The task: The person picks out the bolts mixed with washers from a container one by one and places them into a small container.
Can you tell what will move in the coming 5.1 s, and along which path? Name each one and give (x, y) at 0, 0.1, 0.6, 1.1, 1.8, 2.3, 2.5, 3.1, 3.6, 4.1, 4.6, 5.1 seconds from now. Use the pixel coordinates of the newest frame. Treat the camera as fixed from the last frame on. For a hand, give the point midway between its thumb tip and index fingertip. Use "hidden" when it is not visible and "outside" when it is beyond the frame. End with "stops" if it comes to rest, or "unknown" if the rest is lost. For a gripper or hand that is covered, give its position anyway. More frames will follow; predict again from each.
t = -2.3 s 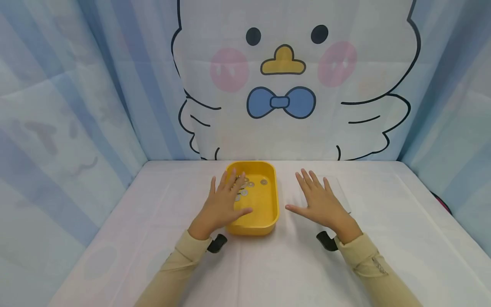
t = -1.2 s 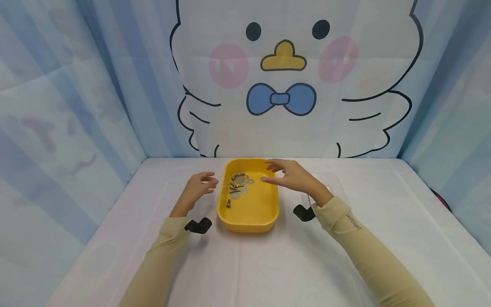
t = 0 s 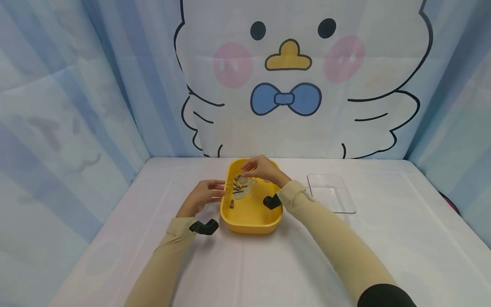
right hand: (244, 172) (244, 173) (241, 180) (243, 183) (242, 186) (244, 187) (244, 187) (245, 188) (245, 187) (244, 186) (243, 182) (241, 178)

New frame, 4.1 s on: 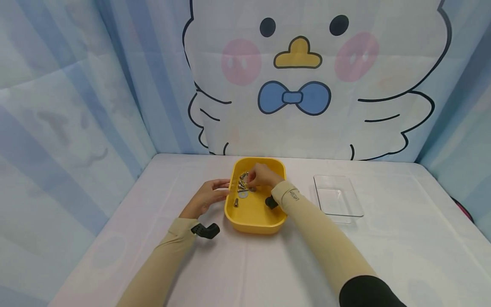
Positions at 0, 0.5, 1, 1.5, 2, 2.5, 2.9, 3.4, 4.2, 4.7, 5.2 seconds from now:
short silver bolt: hidden (245, 179) (243, 176) (243, 173) (244, 168) (250, 165) (258, 163) (272, 165) (299, 170) (320, 173) (329, 179)
right hand: (249, 185) (249, 181) (246, 177) (246, 174) (247, 170) (253, 167) (261, 165) (275, 167) (302, 172) (324, 176) (333, 182)

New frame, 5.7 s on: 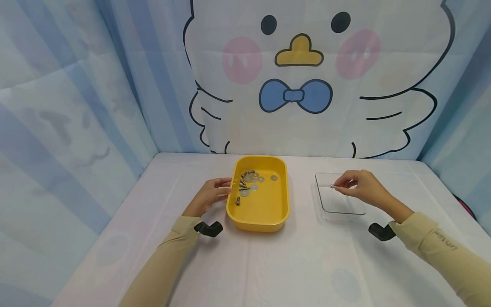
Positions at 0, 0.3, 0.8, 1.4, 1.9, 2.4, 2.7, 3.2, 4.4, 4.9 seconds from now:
short silver bolt: (333, 186) (334, 187) (334, 189) (332, 188) (333, 191) (330, 199) stops
right hand: (336, 189) (337, 190) (337, 190) (336, 190) (335, 190) (333, 184) (333, 183) (331, 179) (282, 160) (261, 163)

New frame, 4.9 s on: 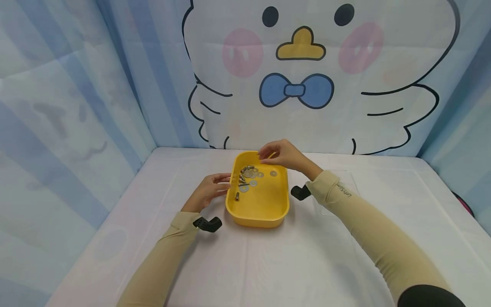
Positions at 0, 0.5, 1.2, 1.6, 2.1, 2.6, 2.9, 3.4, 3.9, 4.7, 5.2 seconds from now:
long silver bolt: (244, 184) (244, 184) (244, 184) (244, 184) (244, 184) (244, 184) (244, 186) (243, 186) (244, 186) (242, 180) (243, 173)
right hand: (261, 160) (248, 167) (245, 176) (245, 181) (246, 184) (246, 185) (246, 185) (244, 186) (245, 186) (246, 181) (247, 175)

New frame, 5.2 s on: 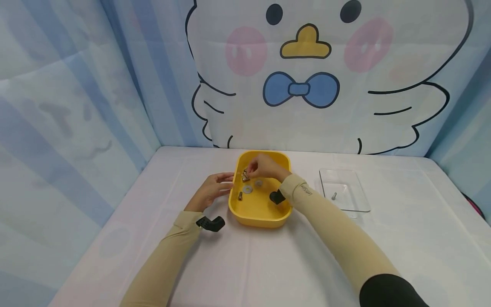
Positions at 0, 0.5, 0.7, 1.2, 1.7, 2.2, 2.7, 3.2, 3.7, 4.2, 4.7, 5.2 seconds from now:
long silver bolt: (246, 173) (245, 169) (246, 167) (259, 166) (286, 160) (311, 164) (332, 169) (344, 179) (346, 181) (342, 199) stops
right hand: (250, 175) (251, 171) (252, 170) (264, 168) (291, 163) (315, 167) (335, 170) (347, 178) (347, 179) (341, 179) (330, 178) (312, 172)

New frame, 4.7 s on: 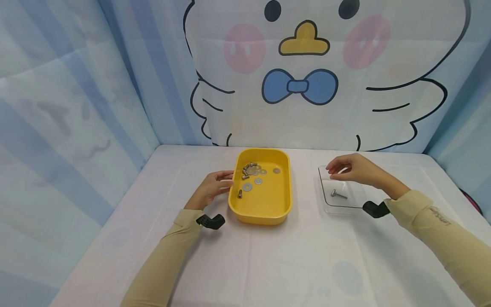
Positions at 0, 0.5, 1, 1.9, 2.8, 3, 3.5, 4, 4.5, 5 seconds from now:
right hand: (329, 175) (311, 169) (293, 161) (257, 166) (242, 183) (241, 186) (241, 190) (242, 194) stops

